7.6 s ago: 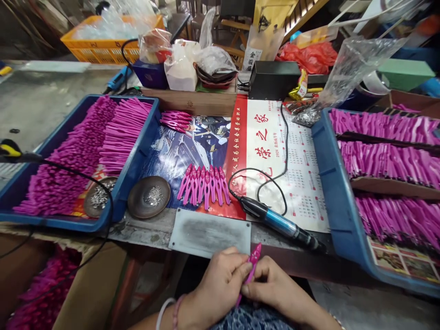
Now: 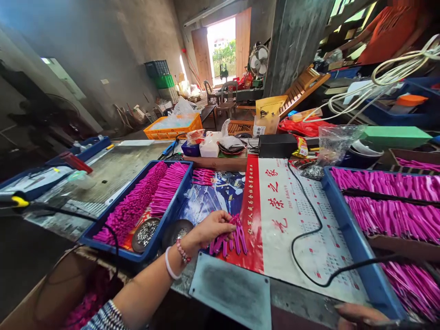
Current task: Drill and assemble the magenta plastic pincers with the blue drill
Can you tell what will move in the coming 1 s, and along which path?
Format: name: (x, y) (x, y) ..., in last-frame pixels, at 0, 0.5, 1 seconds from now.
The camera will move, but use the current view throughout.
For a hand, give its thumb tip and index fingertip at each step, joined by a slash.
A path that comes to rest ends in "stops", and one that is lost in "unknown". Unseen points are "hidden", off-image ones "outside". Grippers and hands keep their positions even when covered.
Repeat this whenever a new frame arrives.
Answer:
blue and black electric drill: hidden (404, 282) (340, 230)
magenta plastic pincer: (231, 223) (271, 293) (265, 287)
left hand: (238, 227)/(230, 224) (282, 303)/(273, 293) (268, 279)/(265, 292)

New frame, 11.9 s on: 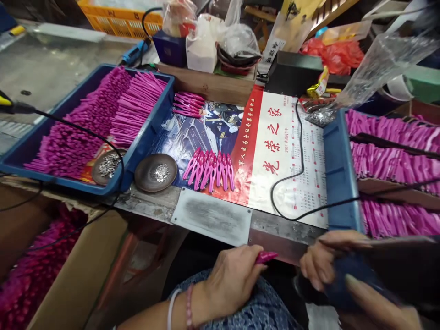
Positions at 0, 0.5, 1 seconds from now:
magenta plastic pincer: (261, 258) (266, 252) (267, 246)
left hand: (264, 266)/(267, 255) (254, 260)/(265, 250) (256, 259)/(266, 242)

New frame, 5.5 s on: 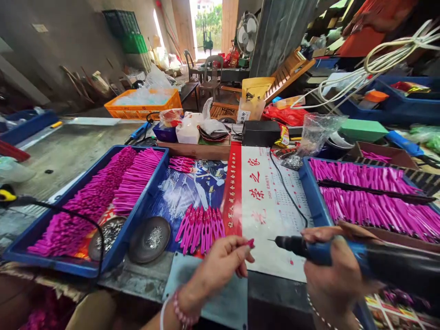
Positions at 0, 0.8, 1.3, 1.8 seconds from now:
blue and black electric drill: (364, 258) (337, 253) (338, 245) (339, 239)
magenta plastic pincer: (247, 247) (241, 264) (243, 266) (239, 268)
left hand: (251, 245)/(250, 251) (248, 238)/(251, 245) (248, 240)/(251, 252) (241, 242)/(247, 255)
right hand: (323, 232)/(335, 222) (303, 234)/(317, 220) unknown

